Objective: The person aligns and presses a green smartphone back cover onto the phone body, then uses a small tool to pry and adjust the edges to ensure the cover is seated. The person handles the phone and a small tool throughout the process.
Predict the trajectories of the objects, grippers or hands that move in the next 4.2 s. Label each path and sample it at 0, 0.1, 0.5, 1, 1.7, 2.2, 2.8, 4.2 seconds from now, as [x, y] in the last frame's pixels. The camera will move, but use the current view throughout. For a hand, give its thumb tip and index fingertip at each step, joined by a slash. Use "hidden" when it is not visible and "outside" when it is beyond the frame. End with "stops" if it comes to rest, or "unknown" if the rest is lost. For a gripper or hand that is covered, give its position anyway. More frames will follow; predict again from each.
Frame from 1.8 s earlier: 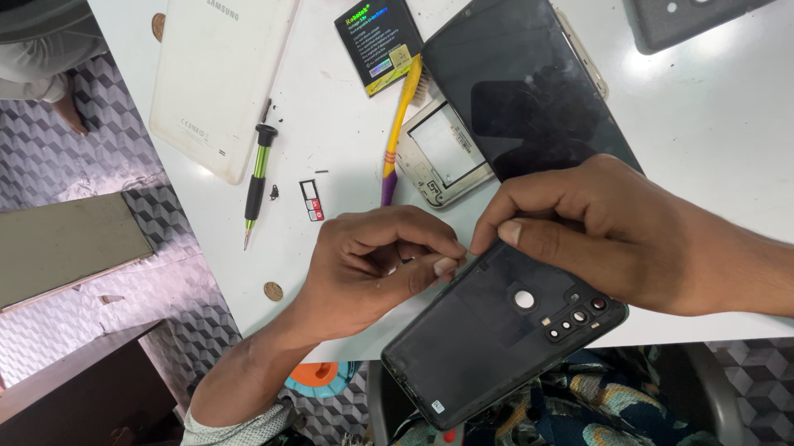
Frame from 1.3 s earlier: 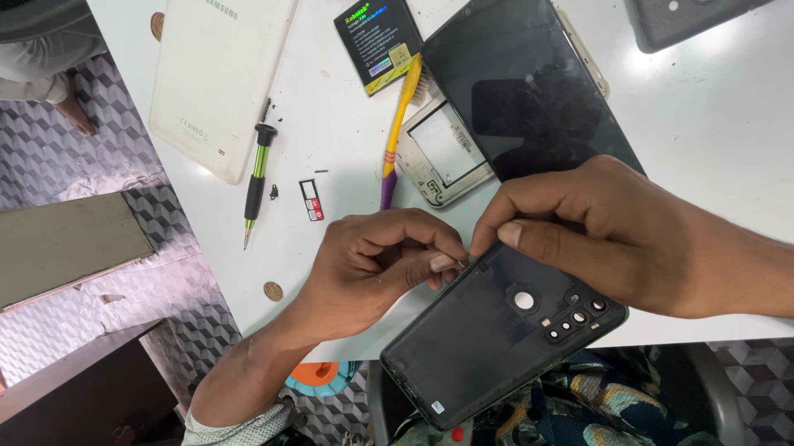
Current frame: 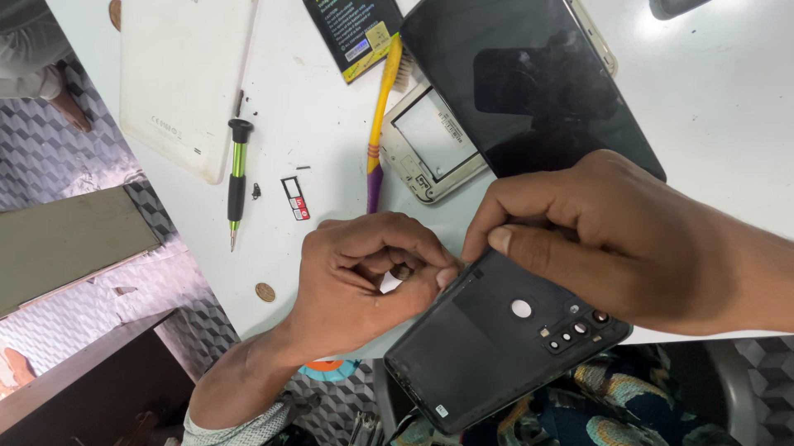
right hand: [487, 246]/[478, 259] [488, 246]/[477, 256] [484, 244]/[476, 255] [479, 245]/[475, 255] [487, 246]/[482, 257] [491, 246]/[480, 257] [499, 244]/[485, 255] [501, 267]/[479, 265]

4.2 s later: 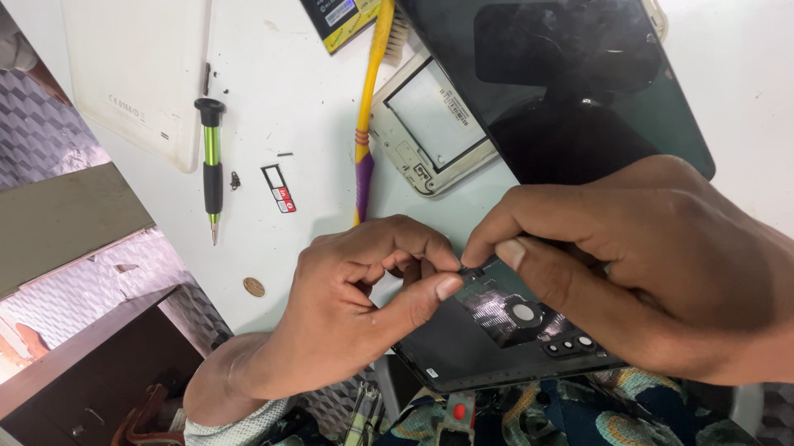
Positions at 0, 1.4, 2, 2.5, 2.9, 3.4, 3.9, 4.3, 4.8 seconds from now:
green smartphone back cover with black interior: [502, 325] [478, 315] [475, 316] stops
left hand: [448, 286]/[451, 265] [442, 307]/[427, 289] [431, 322]/[427, 298] [431, 304]/[434, 282] [427, 305]/[428, 286] [432, 309]/[432, 288] [435, 316]/[438, 287] [431, 311]/[424, 290] [412, 308]/[418, 285]
right hand: [507, 268]/[482, 262] [536, 289]/[488, 248] [535, 292]/[514, 265] [535, 288]/[517, 262] [531, 287]/[510, 257] [529, 288]/[504, 257] [530, 298]/[501, 267] stops

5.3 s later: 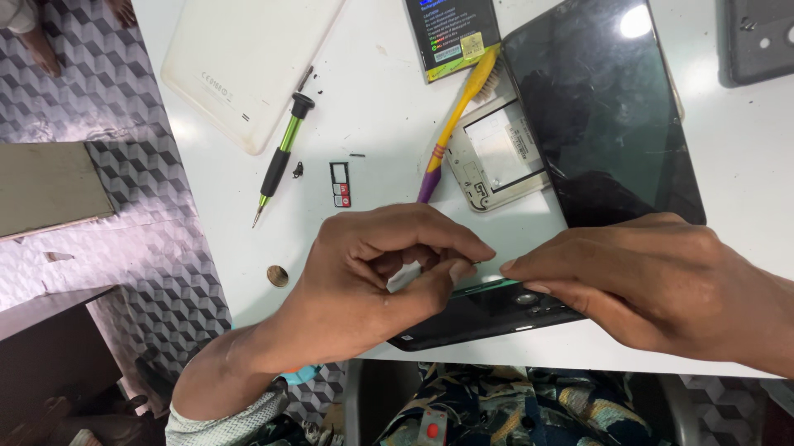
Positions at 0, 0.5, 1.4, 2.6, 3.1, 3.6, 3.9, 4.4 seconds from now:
left hand: [450, 275]/[480, 252] [445, 280]/[466, 255] [470, 303]/[482, 287] [482, 295]/[488, 282] [479, 297]/[489, 286] [484, 311]/[488, 304] [484, 315]/[480, 308] [489, 315]/[479, 309]
right hand: [550, 300]/[523, 271] [552, 300]/[526, 268] [556, 299]/[544, 279] [547, 298]/[532, 274] [551, 305]/[531, 277] [552, 302]/[522, 286] [551, 308]/[526, 297] [543, 324]/[516, 312]

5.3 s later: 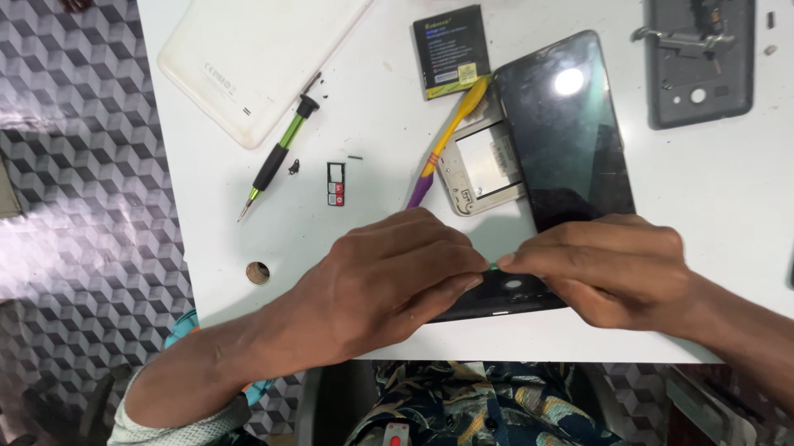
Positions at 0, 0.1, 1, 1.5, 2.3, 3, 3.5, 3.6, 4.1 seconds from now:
green smartphone back cover with black interior: [496, 294] [498, 293] [486, 292] [483, 297] [504, 293] [506, 291] [492, 281] [484, 279] [501, 307]
left hand: [475, 295]/[477, 267] [476, 290]/[482, 263] [472, 253]/[474, 244] [479, 252]/[480, 244] [468, 247]/[471, 232] [465, 246]/[467, 230] [464, 261]/[468, 247] [448, 252]/[456, 240] [428, 217]/[454, 201]
right hand: [535, 266]/[516, 255] [537, 268]/[514, 254] [526, 251]/[513, 233] [525, 249]/[512, 232] [525, 243]/[514, 222] [530, 246]/[518, 227] [519, 261]/[508, 236] [523, 255]/[510, 229] [543, 237]/[520, 235]

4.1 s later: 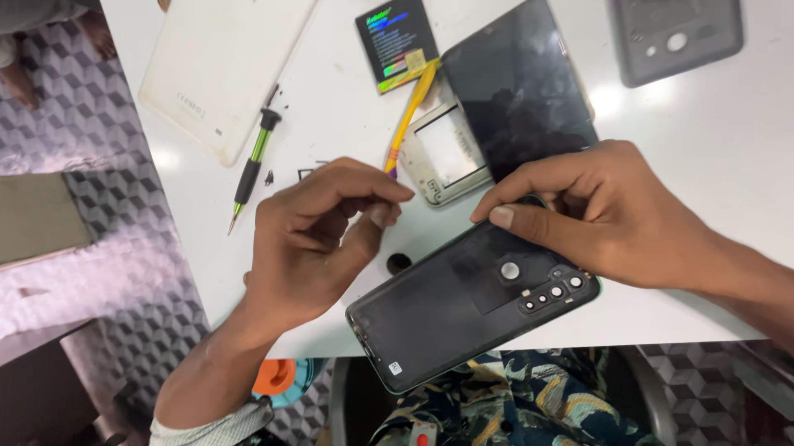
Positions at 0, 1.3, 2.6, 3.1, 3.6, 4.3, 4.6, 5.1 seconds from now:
green smartphone back cover with black interior: [471, 295] [518, 279] [479, 198] [491, 191] [507, 199] [582, 228] [584, 229] [574, 218]
left hand: [385, 214]/[403, 197] [445, 261]/[467, 243] [403, 212]/[404, 186] [409, 213]/[407, 189] [424, 221]/[422, 193] [441, 218]/[457, 186] [441, 195]/[449, 175] [407, 182]/[410, 172]
right hand: [506, 222]/[487, 221] [544, 202]/[520, 192] [530, 205]/[509, 85] [536, 229]/[508, 62] [558, 220]/[532, 68] outside/[563, 54] outside/[553, 73] outside/[548, 88]

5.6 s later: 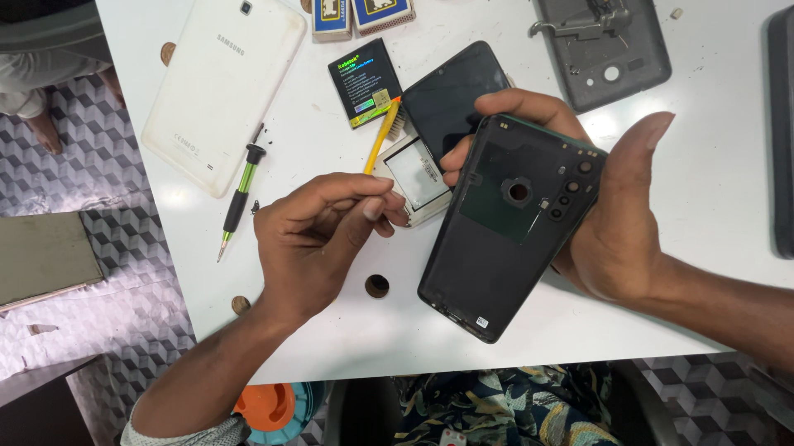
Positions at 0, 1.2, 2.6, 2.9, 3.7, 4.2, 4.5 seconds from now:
green smartphone back cover with black interior: [506, 227] [510, 230] [546, 311] [553, 319] [520, 281] [517, 300] [546, 309]
left hand: [375, 205]/[387, 182] [377, 208]/[384, 188] [431, 312]/[469, 294] [443, 328]/[479, 299] [432, 271]/[458, 231] [445, 283]/[476, 246] [446, 286]/[487, 269]
right hand: [672, 113]/[485, 117] [675, 112]/[483, 119] [550, 192]/[525, 201] [559, 197]/[530, 210] [581, 192]/[565, 156] [593, 220]/[517, 214] [578, 204]/[488, 244]

